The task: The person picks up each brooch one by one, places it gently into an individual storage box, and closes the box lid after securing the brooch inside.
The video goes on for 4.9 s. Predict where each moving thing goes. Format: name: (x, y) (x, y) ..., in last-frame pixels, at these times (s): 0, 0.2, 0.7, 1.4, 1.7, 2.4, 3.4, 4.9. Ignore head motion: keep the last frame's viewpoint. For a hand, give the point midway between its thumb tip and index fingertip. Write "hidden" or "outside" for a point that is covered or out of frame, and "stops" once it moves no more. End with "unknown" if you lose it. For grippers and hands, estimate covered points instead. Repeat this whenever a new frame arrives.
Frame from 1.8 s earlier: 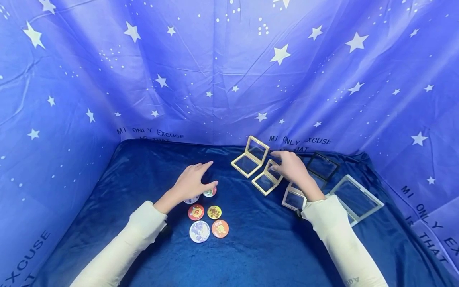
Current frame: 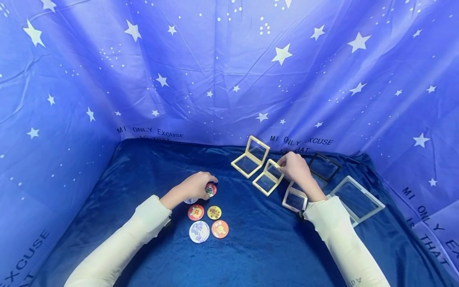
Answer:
red Christmas tree brooch: (211, 190) (211, 190) (211, 190) (211, 190) (211, 190) (211, 190) (215, 188) (238, 191)
small yellow hinged storage box: (268, 178) (266, 176) (255, 177) (243, 187) (241, 189) stops
left hand: (220, 190) (220, 190) (220, 191) (219, 191) (218, 191) (218, 192) (223, 190) (246, 194)
right hand: (285, 167) (283, 164) (268, 162) (256, 170) (254, 172) (252, 174) stops

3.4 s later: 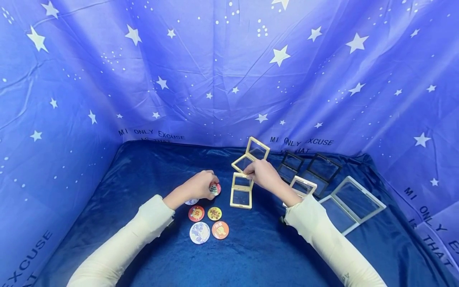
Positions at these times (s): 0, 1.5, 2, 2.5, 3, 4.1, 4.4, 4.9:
red Christmas tree brooch: (215, 189) (238, 192) (241, 193) (243, 195) stops
left hand: (223, 191) (246, 195) (249, 196) (249, 199) stops

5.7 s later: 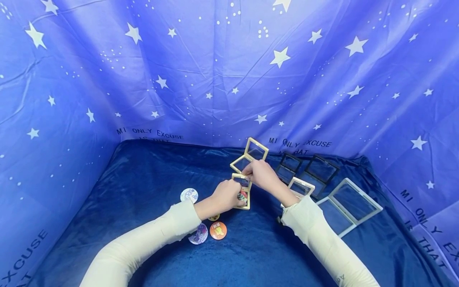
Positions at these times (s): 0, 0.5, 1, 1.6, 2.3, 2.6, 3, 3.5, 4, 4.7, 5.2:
left hand: (248, 203) (248, 203) (249, 195) (246, 171) (240, 177) (240, 178) (241, 180) (241, 179) (241, 179) (239, 179) (241, 185)

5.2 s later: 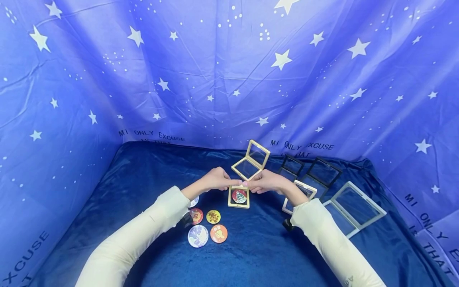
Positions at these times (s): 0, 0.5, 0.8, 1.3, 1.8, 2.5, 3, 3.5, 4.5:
left hand: (242, 188) (242, 190) (241, 192) (241, 194) (238, 198) (239, 201) stops
right hand: (251, 185) (251, 190) (251, 193) (251, 194) (250, 198) (251, 200) (250, 203) stops

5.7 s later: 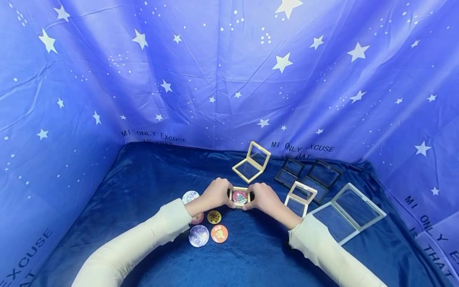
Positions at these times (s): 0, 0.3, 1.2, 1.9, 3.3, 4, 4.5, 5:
red Christmas tree brooch: (240, 198) (240, 198) (240, 198) (240, 197) (232, 189) (209, 169) (192, 165) (184, 167)
small yellow hinged storage box: (240, 198) (240, 198) (240, 198) (240, 198) (232, 190) (209, 170) (192, 166) (183, 168)
small pale pink hinged storage box: (300, 199) (300, 199) (300, 199) (298, 200) (298, 200) (285, 192) (268, 185) (252, 186)
left hand: (240, 202) (240, 194) (236, 194) (237, 200) (230, 191) (206, 168) (190, 165) (181, 166)
right hand: (251, 204) (256, 191) (304, 183) (318, 192) (318, 191) (304, 182) (285, 173) (269, 173)

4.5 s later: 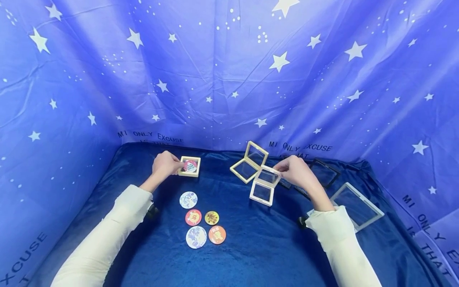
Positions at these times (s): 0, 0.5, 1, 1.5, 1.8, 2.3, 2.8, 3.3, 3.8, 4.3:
red Christmas tree brooch: (189, 166) (181, 168) (178, 170) stops
small yellow hinged storage box: (189, 167) (180, 168) stops
small pale pink hinged storage box: (265, 185) (249, 186) (239, 189) (237, 192) stops
left hand: (187, 165) (178, 167) (175, 170) (175, 172) (174, 171) (174, 172) (173, 172) (174, 174) (173, 173) (174, 168)
right hand: (282, 173) (267, 173) (254, 176) (251, 179) stops

